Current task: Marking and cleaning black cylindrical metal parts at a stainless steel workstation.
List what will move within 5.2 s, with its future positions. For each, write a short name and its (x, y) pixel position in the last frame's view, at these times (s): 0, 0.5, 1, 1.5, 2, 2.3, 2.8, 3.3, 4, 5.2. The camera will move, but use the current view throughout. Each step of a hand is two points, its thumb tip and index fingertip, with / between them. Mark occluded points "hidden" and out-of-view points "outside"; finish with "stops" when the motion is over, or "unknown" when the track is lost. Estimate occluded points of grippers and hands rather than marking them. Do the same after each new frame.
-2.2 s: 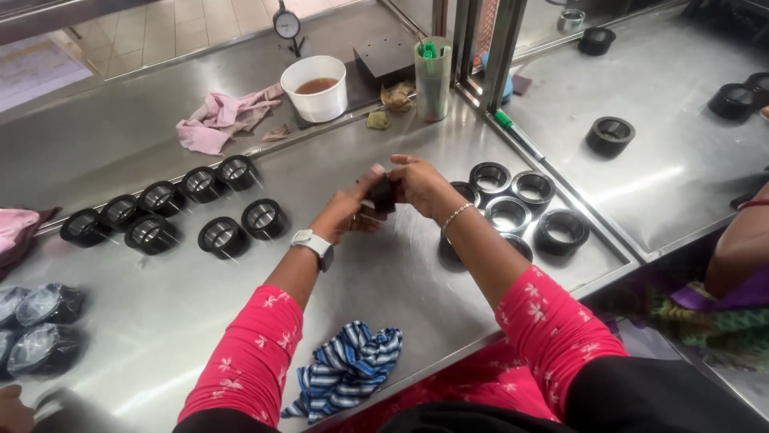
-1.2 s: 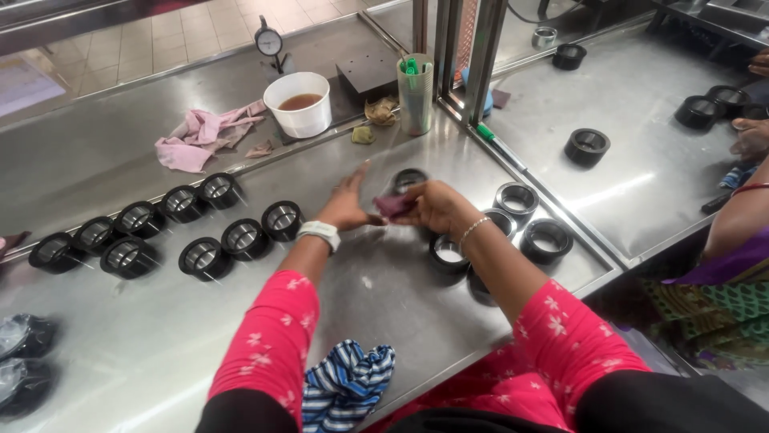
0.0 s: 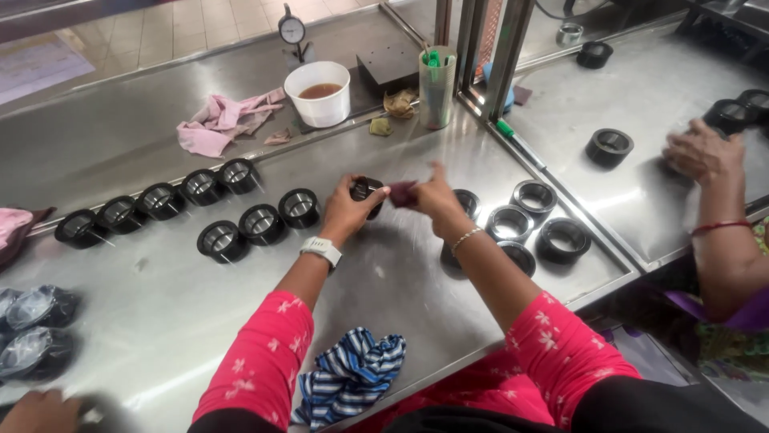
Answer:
maroon abrasive pad: (402, 194) (399, 209) (413, 202) (427, 195) (442, 187) (423, 233) (382, 245) (381, 191) (346, 180) hidden
black metal ring: (299, 207) (299, 207) (299, 207) (299, 207) (299, 207) (253, 189) (253, 180) stops
black metal ring: (367, 195) (324, 195) (324, 195) (324, 195) (324, 195) (266, 217) (207, 235) (217, 226) stops
black metal ring: (464, 202) (401, 192) (406, 186) (397, 194) (368, 190) (309, 189) (255, 216) hidden hidden hidden
black metal ring: (453, 255) (453, 255) (453, 255) (453, 255) (453, 255) (455, 252) (411, 223) (345, 193) (335, 188) (280, 207)
black metal ring: (533, 198) (533, 198) (533, 198) (533, 198) (533, 198) (533, 198) (533, 198) (533, 198) (533, 198) (355, 167)
black metal ring: (221, 241) (221, 241) (221, 241) (221, 241) (221, 241) (190, 246) (170, 229) stops
black metal ring: (261, 224) (261, 224) (261, 224) (261, 224) (261, 224) (231, 228) (181, 264) (184, 262) (184, 262) hidden
left hand: (384, 192)/(362, 181) (404, 213)/(399, 170) (415, 182)/(408, 169) (402, 175)/(401, 182) (387, 199)/(368, 175) (331, 193)/(309, 175) (278, 224)/(264, 200) (367, 212)/(346, 179) (332, 164)/(335, 173) (366, 173)/(353, 161)
right hand: (408, 191)/(420, 166) (417, 193)/(405, 198) (420, 170)/(425, 157) (418, 175)/(419, 160) (460, 180)/(462, 145) (445, 222)/(447, 206) (397, 231)/(393, 235) (386, 180)/(393, 164) (348, 174)/(341, 148) (367, 158)/(369, 149)

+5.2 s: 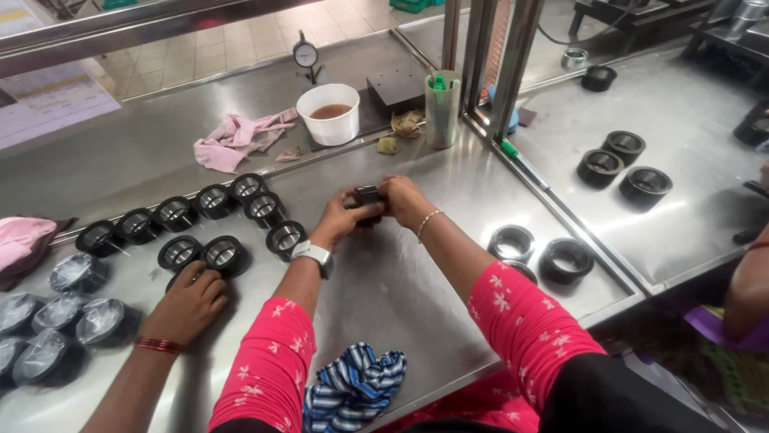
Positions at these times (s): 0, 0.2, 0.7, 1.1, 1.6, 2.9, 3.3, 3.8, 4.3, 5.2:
maroon abrasive pad: hidden hidden (414, 198) (451, 229) (427, 199) (420, 204) (416, 208) (459, 206) (454, 255) (452, 232)
black metal ring: (286, 239) (286, 239) (286, 239) (286, 239) (286, 239) (286, 239) (286, 239) (286, 239) (267, 257) (267, 251)
black metal ring: (367, 202) (360, 197) (350, 202) (321, 219) stops
black metal ring: (512, 245) (512, 245) (512, 245) (506, 236) (393, 201) (423, 208) (420, 215) (401, 205) (303, 251) (307, 251)
black metal ring: (566, 261) (566, 261) (566, 261) (566, 261) (566, 261) (566, 261) (566, 261) (566, 261) (493, 235) (419, 216)
left hand: (377, 204)/(365, 192) (380, 208)/(358, 182) (369, 199)/(344, 196) (403, 235)/(393, 190) (404, 223)/(387, 182) (424, 198)/(424, 216) (423, 192)/(419, 202) (419, 211)/(395, 193) (375, 238)/(370, 211) (427, 207)/(416, 210)
right hand: (379, 189)/(381, 179) (376, 184)/(380, 170) (424, 203)/(447, 182) (465, 228)/(456, 228) (444, 194)/(450, 182) (436, 200)/(436, 180) (429, 203)/(428, 186) (480, 208)/(503, 186) (483, 247)/(470, 241) (434, 201)/(431, 183)

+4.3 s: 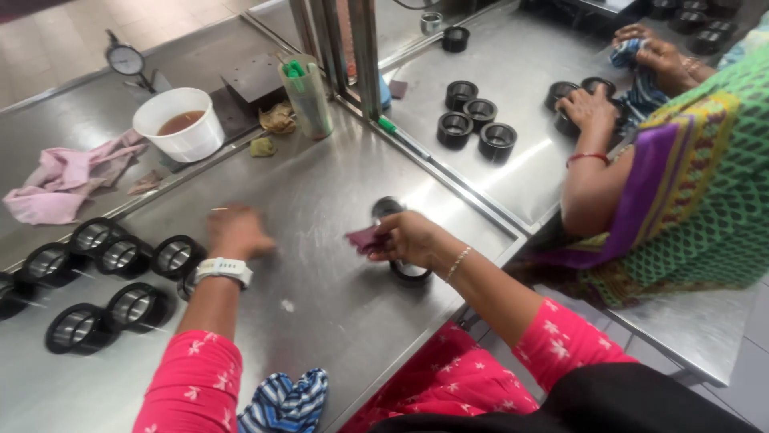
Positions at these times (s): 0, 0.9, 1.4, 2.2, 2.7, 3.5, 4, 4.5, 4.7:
maroon abrasive pad: (365, 238) (355, 216) (350, 205) (336, 205) (340, 177) (347, 134) stops
black metal ring: (124, 256) (124, 256) (124, 256) (124, 256) (124, 256) (124, 256) (124, 256) (84, 258) (76, 273)
black metal ring: (177, 257) (177, 257) (177, 257) (177, 257) (177, 257) (177, 257) (82, 279) (19, 298) (19, 309)
black metal ring: (196, 280) (202, 279) (202, 279) (202, 279) (202, 279) (202, 279) (111, 316) (5, 371) (1, 396)
black metal ring: (388, 213) (310, 212) (266, 216) (211, 238) (211, 238) (211, 238) (162, 230) (94, 292) (94, 292)
black metal ring: (410, 265) (410, 265) (410, 265) (292, 213) (302, 216) (227, 237) (133, 280) (19, 326) outside
left hand: (277, 243)/(265, 216) (313, 201)/(309, 204) (293, 215)/(261, 201) (318, 215)/(303, 194) (302, 189)/(317, 208) (266, 241)/(235, 216) (182, 285)/(149, 256) (82, 324)/(45, 292) (70, 339)/(16, 313)
right hand: (381, 227)/(371, 223) (325, 191)/(320, 172) (354, 194)/(355, 186) (341, 198)/(341, 176) (323, 197)/(317, 177) (288, 184)/(276, 167) (124, 196)/(142, 167) (71, 228)/(98, 189) (64, 255)/(74, 205)

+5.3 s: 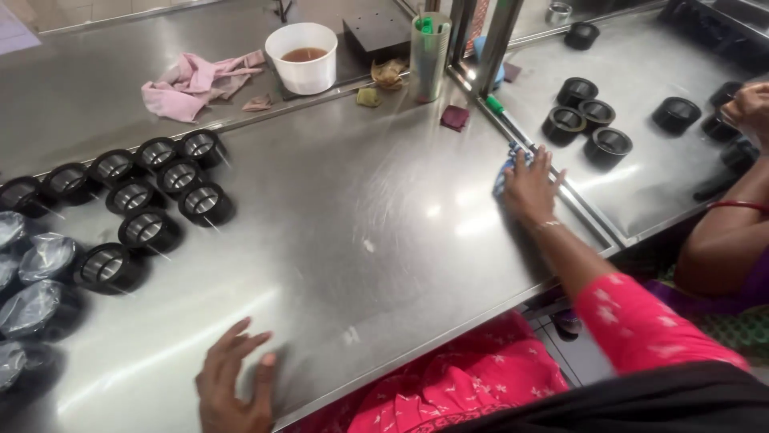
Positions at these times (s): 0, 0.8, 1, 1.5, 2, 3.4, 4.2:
blue striped cloth: (512, 172) (264, 164) (281, 174) (334, 207) (305, 219) (321, 242) (330, 236)
black metal ring: (564, 125) (564, 125) (564, 125) (564, 125) (560, 115) (368, 151) (368, 151)
black metal ring: (607, 147) (607, 147) (607, 147) (607, 147) (605, 135) (407, 158) (407, 158)
black metal ring: (596, 114) (596, 114) (596, 114) (596, 114) (596, 114) (583, 111) (528, 114)
black metal ring: hidden hidden hidden hidden hidden (623, 141) (553, 143)
left hand: (271, 356)/(266, 340) (259, 320)/(237, 292) (305, 270)/(272, 227) (367, 204)/(374, 194) (325, 217)/(304, 214) (334, 233)/(320, 225) (345, 222)/(326, 228)
right hand: (500, 173)/(508, 151) (260, 179)/(264, 149) (303, 323)/(276, 300) (391, 202)/(371, 191) (555, 142)/(570, 118) (570, 137)/(586, 118) (523, 141)/(531, 127)

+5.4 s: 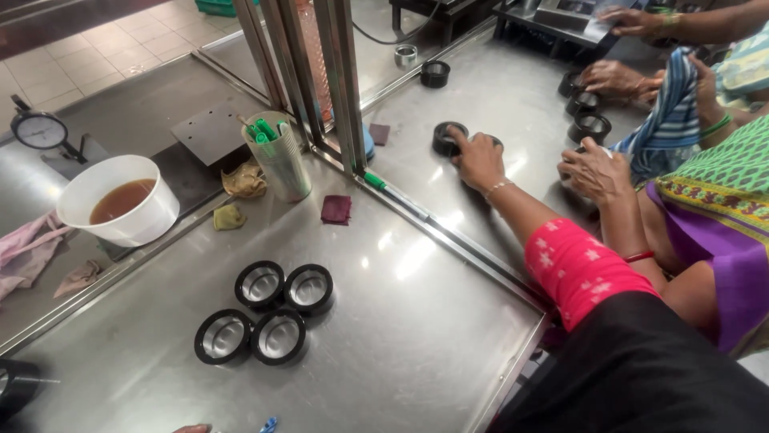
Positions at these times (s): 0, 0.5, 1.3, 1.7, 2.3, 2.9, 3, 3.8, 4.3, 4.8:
blue striped cloth: (268, 425) outside outside outside outside outside stops
green marker pen: (399, 198) (399, 198) (399, 198) (399, 198) (399, 198) (399, 198) (399, 198) (399, 198) (399, 198) (382, 199)
black metal ring: (260, 285) (260, 285) (260, 285) (260, 285) (260, 285) (239, 289) (242, 290) (226, 368) stops
black metal ring: (225, 337) (225, 337) (225, 337) (225, 337) (225, 337) (225, 337) (217, 337) (179, 424) stops
black metal ring: (279, 337) (279, 337) (279, 337) (279, 337) (279, 337) (279, 337) (272, 340) (240, 429) stops
black metal ring: (449, 137) (435, 155) (321, 253) (313, 249) (313, 249) (313, 249) (314, 256) (294, 317) stops
black metal ring: (489, 148) (441, 197) (339, 304) (304, 428) stops
black metal ring: hidden (508, 195) (508, 195) (498, 185) (357, 261) (318, 406) stops
black metal ring: hidden hidden hidden hidden hidden hidden hidden (471, 206) (330, 312) (329, 327)
left hand: (258, 402)/(240, 416) (249, 419)/(231, 432) outside outside outside outside outside (178, 432)/outside outside outside
right hand: (451, 160)/(455, 124) (440, 166)/(446, 152) (334, 283)/(318, 267) (480, 205)/(499, 192) (370, 272)/(370, 258) (247, 324)/(241, 281) (228, 339)/(232, 292) (469, 208)/(476, 190) (361, 300)/(361, 286) (389, 207)/(400, 201)

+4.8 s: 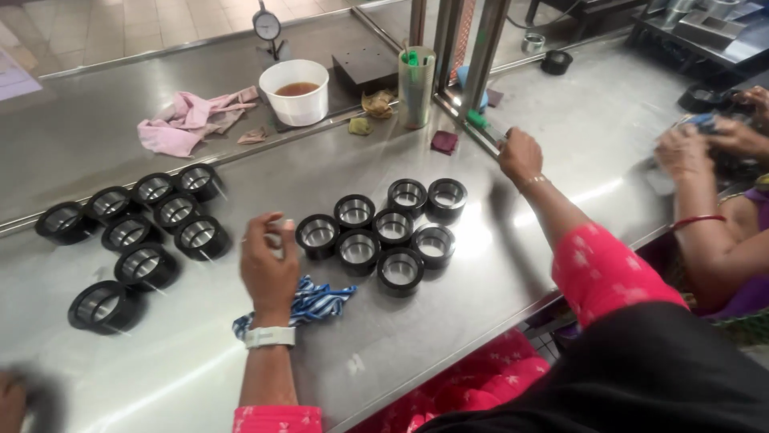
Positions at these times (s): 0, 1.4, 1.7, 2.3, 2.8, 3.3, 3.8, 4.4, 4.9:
green marker pen: (494, 135) (306, 127) (343, 105) (301, 182) (348, 155) (382, 143) (401, 169) (413, 142) (450, 137)
green marker cap: (477, 119) (284, 224) (288, 234) (280, 244) hidden hidden hidden hidden (260, 229)
left hand: (295, 224)/(283, 220) (258, 215)/(282, 246) (261, 224)/(289, 243) (243, 227)/(276, 247) (245, 227)/(276, 247) (248, 228)/(276, 251) (252, 228)/(280, 251) (252, 225)/(280, 247) (260, 213)/(277, 237)
right hand: (496, 144)/(506, 143) (313, 114)/(314, 126) (320, 108)/(327, 118) (294, 199)/(309, 193) (335, 169)/(346, 168) (366, 162)/(377, 162) (389, 187)/(397, 184) (402, 156)/(411, 153) (437, 153)/(447, 153)

